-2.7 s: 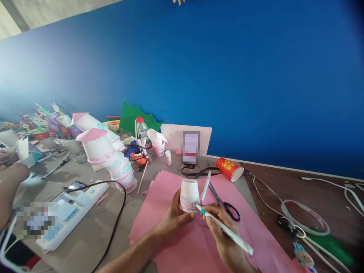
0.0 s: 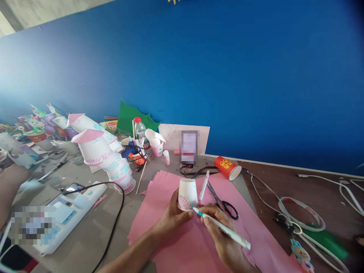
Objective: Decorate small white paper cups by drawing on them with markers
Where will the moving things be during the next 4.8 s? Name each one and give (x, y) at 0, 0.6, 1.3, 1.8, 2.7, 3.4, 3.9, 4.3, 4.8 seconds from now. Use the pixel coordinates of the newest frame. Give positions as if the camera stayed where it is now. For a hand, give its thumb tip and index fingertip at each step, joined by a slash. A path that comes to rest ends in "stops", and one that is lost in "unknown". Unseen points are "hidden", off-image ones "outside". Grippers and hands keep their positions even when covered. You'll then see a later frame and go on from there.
white paper cup with pink and teal pattern: (188, 194) (188, 194) (188, 194) (188, 195) (187, 194) (187, 195) (188, 195) (188, 194) (183, 188)
white marker with teal tip: (222, 227) (225, 227) (226, 226) (225, 224) (224, 227) (223, 227) (226, 227) (226, 227) (228, 215)
left hand: (195, 212)/(192, 191) (195, 212)/(193, 191) (195, 212)/(193, 190) (195, 212)/(192, 191) (195, 212)/(193, 191) (196, 212)/(193, 191) (195, 212)/(193, 192) (195, 212)/(192, 192) (185, 203)/(188, 195)
right hand: (204, 214)/(200, 215) (206, 213)/(202, 215) (208, 213)/(204, 214) (208, 211)/(204, 211) (208, 214)/(204, 213) (206, 214)/(202, 212) (209, 213)/(204, 214) (208, 212)/(204, 214) (217, 202)/(211, 196)

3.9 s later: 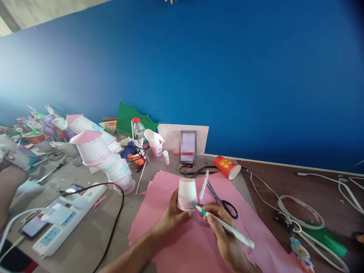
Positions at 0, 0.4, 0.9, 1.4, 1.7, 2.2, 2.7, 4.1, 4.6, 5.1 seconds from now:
white paper cup with pink and teal pattern: (187, 194) (187, 194) (182, 187) (183, 188) (181, 186) (182, 188) (182, 187) (183, 191) (179, 188) (183, 190)
white marker with teal tip: (225, 225) (225, 225) (227, 213) (214, 220) (214, 219) hidden hidden (215, 217) (216, 211) (206, 214)
left hand: (194, 211)/(192, 191) (194, 211)/(191, 191) (184, 202)/(187, 194) (182, 205)/(187, 191) (179, 203)/(185, 190) (179, 204)/(187, 187) (178, 201)/(186, 186) (189, 206)/(185, 185) (186, 201)/(177, 183) (188, 204)/(181, 186)
right hand: (208, 211)/(203, 212) (207, 210)/(203, 213) (216, 201)/(210, 195) (205, 209)/(203, 196) (205, 209)/(203, 196) unknown

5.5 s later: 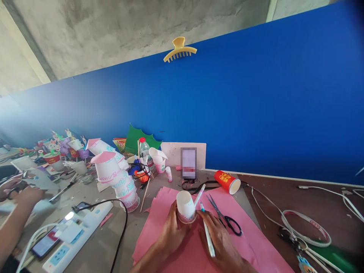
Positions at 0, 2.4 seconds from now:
white paper cup with pink and teal pattern: (185, 206) (198, 213)
white marker with teal tip: (208, 233) (216, 230)
left hand: (192, 220)/(185, 202) (195, 238)/(186, 202)
right hand: (203, 228)/(196, 210) (204, 222)/(206, 206)

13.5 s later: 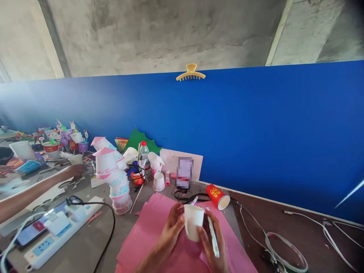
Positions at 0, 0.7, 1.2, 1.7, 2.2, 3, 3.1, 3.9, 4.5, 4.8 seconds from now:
white marker with teal tip: (213, 234) (216, 237) (209, 241) (214, 243) (210, 246) (209, 244) (209, 244) (210, 246) stops
plain white paper cup: (193, 222) (190, 219) (192, 229) (191, 226) stops
left hand: (183, 216)/(183, 203) (186, 211)/(189, 217) (195, 234)/(197, 217) (189, 221)/(199, 219) (188, 221)/(196, 215) (189, 223)/(195, 212) stops
right hand: (201, 226)/(205, 213) (202, 229)/(207, 211) (200, 228)/(199, 217) (213, 241)/(202, 223) (205, 240)/(201, 228) (205, 238)/(200, 229) stops

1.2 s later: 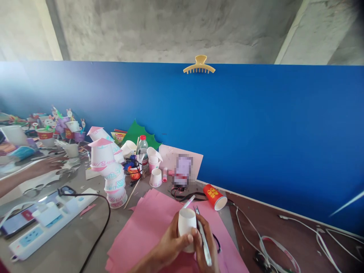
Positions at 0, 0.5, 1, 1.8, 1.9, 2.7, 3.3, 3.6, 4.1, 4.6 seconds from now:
white marker with teal tip: (204, 241) (209, 243) (206, 247) (204, 245) (204, 245) (205, 247) (207, 247) (207, 247) (208, 248) (210, 247)
left hand: (190, 234)/(193, 216) (185, 220)/(195, 218) (184, 220)/(192, 213) (185, 222)/(191, 211) stops
right hand: (195, 228)/(195, 215) (208, 242)/(197, 223) (200, 240)/(197, 227) (200, 239)/(196, 229) (200, 239)/(196, 229) (199, 237)/(195, 229) (201, 236)/(197, 229) (201, 237)/(196, 230) (200, 236)/(196, 229) (201, 234)/(197, 227)

